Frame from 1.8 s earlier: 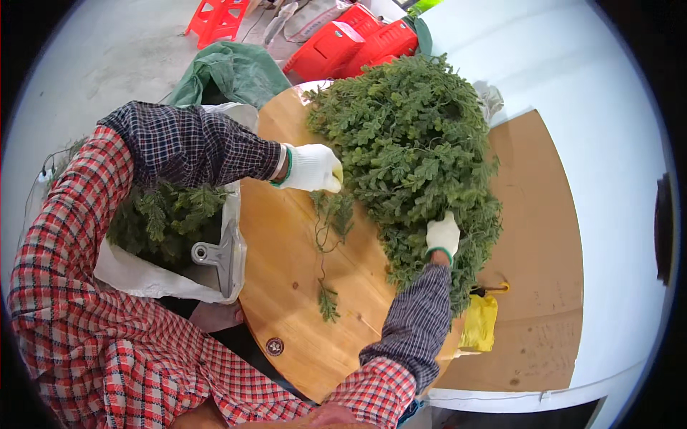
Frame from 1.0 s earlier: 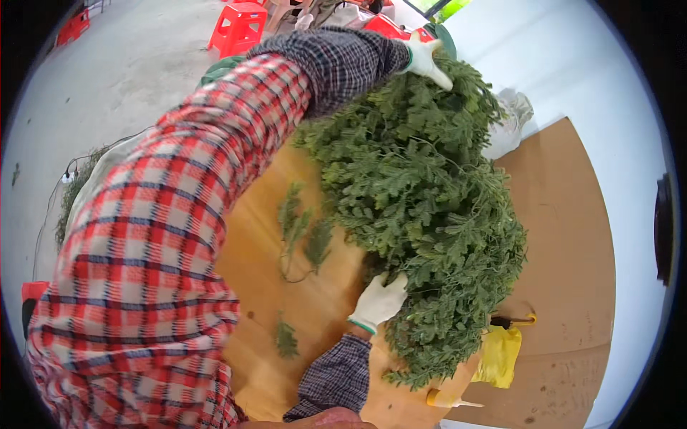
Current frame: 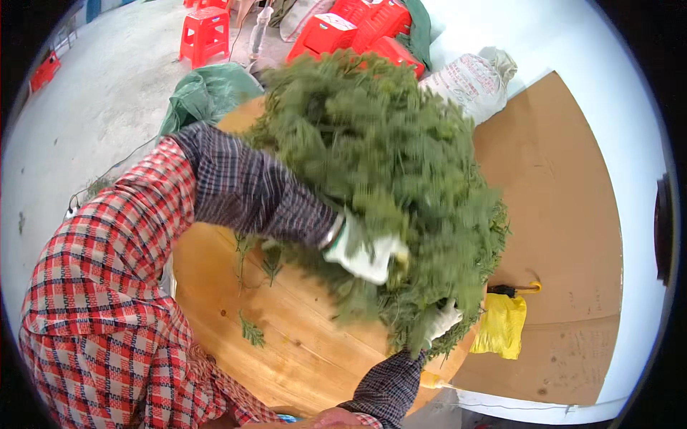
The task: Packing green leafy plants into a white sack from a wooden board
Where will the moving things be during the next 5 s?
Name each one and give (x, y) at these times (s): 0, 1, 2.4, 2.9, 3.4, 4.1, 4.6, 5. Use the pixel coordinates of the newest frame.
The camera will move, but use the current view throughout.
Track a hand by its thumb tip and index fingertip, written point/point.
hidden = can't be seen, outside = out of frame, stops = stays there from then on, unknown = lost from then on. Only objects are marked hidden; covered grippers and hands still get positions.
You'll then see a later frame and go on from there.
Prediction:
large pile of green leafy branches: (386, 182) (342, 210) (425, 238) (383, 267) (352, 255) stops
thin green leafy sprig: (253, 279) (253, 279) (253, 279) (253, 279) (258, 287) (264, 298) (256, 286) (260, 282)
left hand: (388, 276)/(409, 265) (343, 331)/(354, 323) (397, 227)/(392, 186) (309, 234)/(328, 217) (292, 290)/(294, 278) (283, 272)/(290, 268) (279, 262)/(283, 263) (278, 261)/(275, 264)
right hand: (434, 306)/(452, 299) (360, 292)/(412, 271) (426, 321)/(442, 309) (430, 350)/(446, 342) (337, 316)/(348, 322) (242, 310)/(249, 304) (272, 294)/(278, 286) (298, 294)/(300, 283)

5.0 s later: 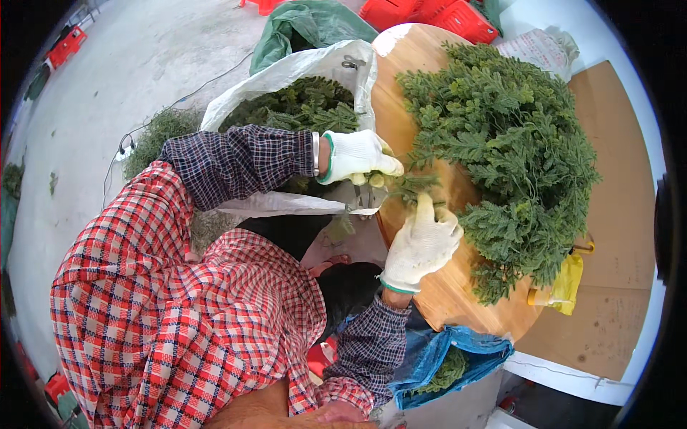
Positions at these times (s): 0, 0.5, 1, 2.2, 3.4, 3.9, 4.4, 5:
thin green leafy sprig: (403, 190) (395, 203) (393, 209) (384, 204) (374, 203) (349, 209) (323, 234) (325, 221)
left hand: (397, 175)/(387, 181) (398, 181)/(389, 185) (409, 181)/(406, 185) (421, 167)/(416, 173) (456, 174)/(454, 185) (434, 181)/(445, 189) (412, 220)/(423, 223) (403, 115)/(409, 111)
right hand: (416, 217)/(423, 202) (418, 200)/(422, 199) (393, 214)/(390, 214) (360, 200)/(359, 190) (448, 355)/(456, 361) (491, 356)/(508, 365) (393, 242)/(388, 243) (354, 234)/(369, 207)

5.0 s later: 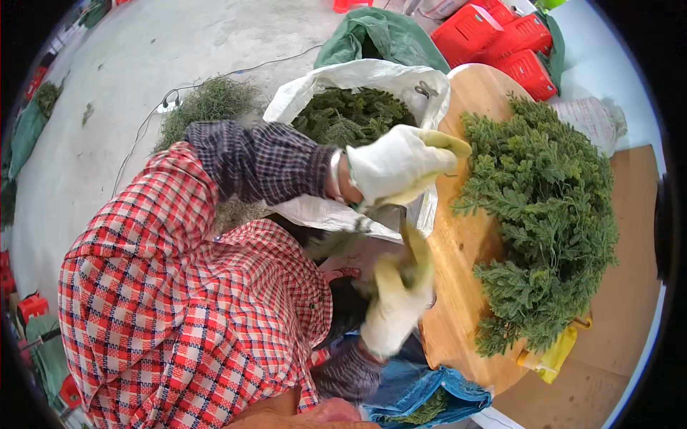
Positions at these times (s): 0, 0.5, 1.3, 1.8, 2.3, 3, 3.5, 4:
large pile of green leafy branches: (542, 214) (542, 214) (542, 214) (542, 214) (546, 207) (545, 196) (556, 202) (552, 216)
thin green leafy sprig: (349, 238) (222, 27) hidden hidden hidden hidden hidden hidden
branched green leafy sprig: hidden hidden hidden (427, 256) (401, 239) (420, 200) (412, 190) (404, 183)
left hand: (455, 159)/(461, 153) (223, 4)/(233, 6) (375, 96)/(381, 88) (434, 255)/(449, 251) (435, 242)/(431, 237) (405, 199)/(393, 189) (389, 181)/(392, 179) (404, 152)/(399, 158)
right hand: (375, 265)/(397, 240) (354, 271)/(354, 266) (465, 210)/(471, 219) (421, 273)/(425, 266) (511, 201)/(518, 201) (534, 201)/(545, 196) (497, 191)/(503, 191) (518, 185)/(520, 179)

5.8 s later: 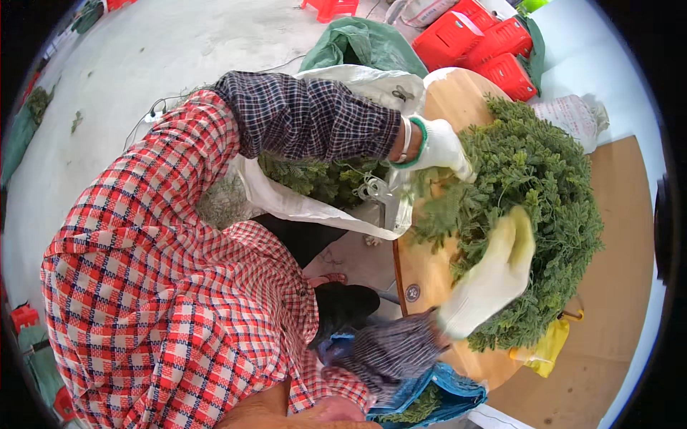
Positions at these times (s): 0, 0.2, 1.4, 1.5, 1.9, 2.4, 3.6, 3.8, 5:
branched green leafy sprig: (440, 204) (444, 200) (431, 207) (432, 203) (420, 213) (465, 198) (412, 230) (413, 233) (355, 290)
left hand: (442, 179)/(463, 181) (468, 194)/(464, 193) (471, 178)/(460, 192) (476, 169)/(460, 181) (474, 171)/(461, 177) (476, 185)/(469, 194) (391, 234)/(378, 231) (393, 232)/(382, 228) (330, 278)/(338, 279)
right hand: (491, 221)/(504, 211) (432, 228)/(436, 213) (419, 202)/(416, 201) (421, 197)/(413, 198) (394, 208)/(398, 206) (464, 418)/(467, 419) (410, 244)/(422, 235) (420, 241)/(428, 233) (422, 311)/(426, 308)

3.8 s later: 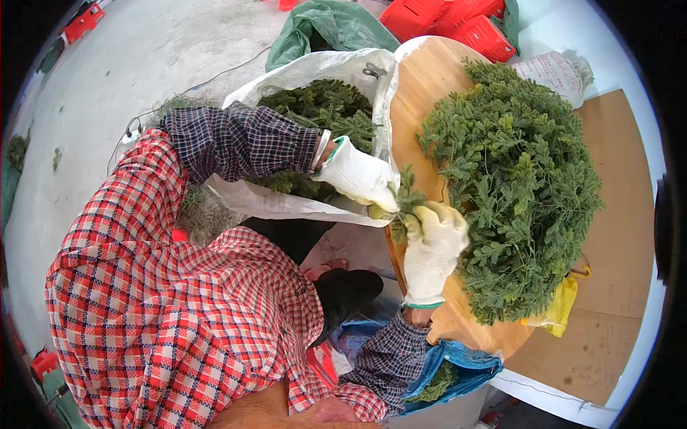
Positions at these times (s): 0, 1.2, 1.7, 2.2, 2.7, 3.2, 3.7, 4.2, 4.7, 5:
branched green leafy sprig: (403, 214) (349, 287) (140, 82) hidden hidden hidden hidden hidden hidden hidden
short green fir sprig: hidden hidden (475, 266) (387, 130) (326, 106) (326, 106) hidden hidden hidden hidden
long-stemmed green fir sprig: (409, 191) (409, 191) (409, 191) (409, 191) (409, 191) (409, 191) (420, 218) (474, 192) (474, 188) (437, 215)
left hand: (383, 215)/(371, 212) (321, 280)/(330, 278) (135, 92)/(138, 84) (149, 155)/(146, 158) (160, 165)/(153, 174) (169, 169)/(157, 165) (426, 174)/(446, 157) (459, 143)/(458, 139) (427, 136)/(429, 132) (454, 176)/(464, 165)
right hand: (411, 222)/(418, 213) (423, 291)/(427, 289) (493, 271)/(500, 261) (429, 151)/(444, 138) (343, 116)/(361, 91) (436, 199)/(446, 213) (458, 197)/(454, 199) (508, 230)/(497, 223) (523, 248)/(515, 247) (477, 202)/(473, 199)

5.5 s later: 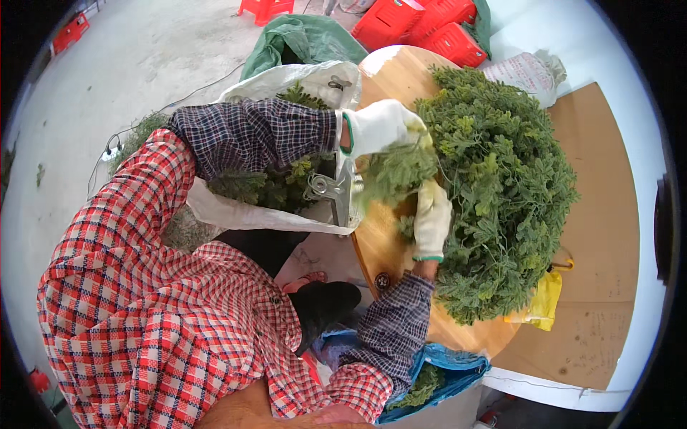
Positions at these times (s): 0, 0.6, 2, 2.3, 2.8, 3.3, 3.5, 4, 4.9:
long-stemmed green fir sprig: (397, 174) (391, 173) (393, 200) (392, 201) (399, 183) (403, 151) (396, 147) (393, 155) (397, 169)
left hand: (414, 137)/(422, 145) (400, 148)/(405, 154) (427, 182)/(437, 177) (415, 184)/(423, 179) (418, 145)/(422, 140) (399, 114)/(402, 114) (401, 115)/(405, 118) (405, 119)/(410, 125) (409, 159)/(416, 162)
right hand: (421, 188)/(431, 178) (428, 210)/(451, 193) (431, 191)/(432, 187) (449, 206)/(457, 197) (414, 223)/(419, 220) (471, 298)/(471, 303) (469, 299)/(470, 299) (444, 264)/(456, 258) (380, 191)/(415, 180)

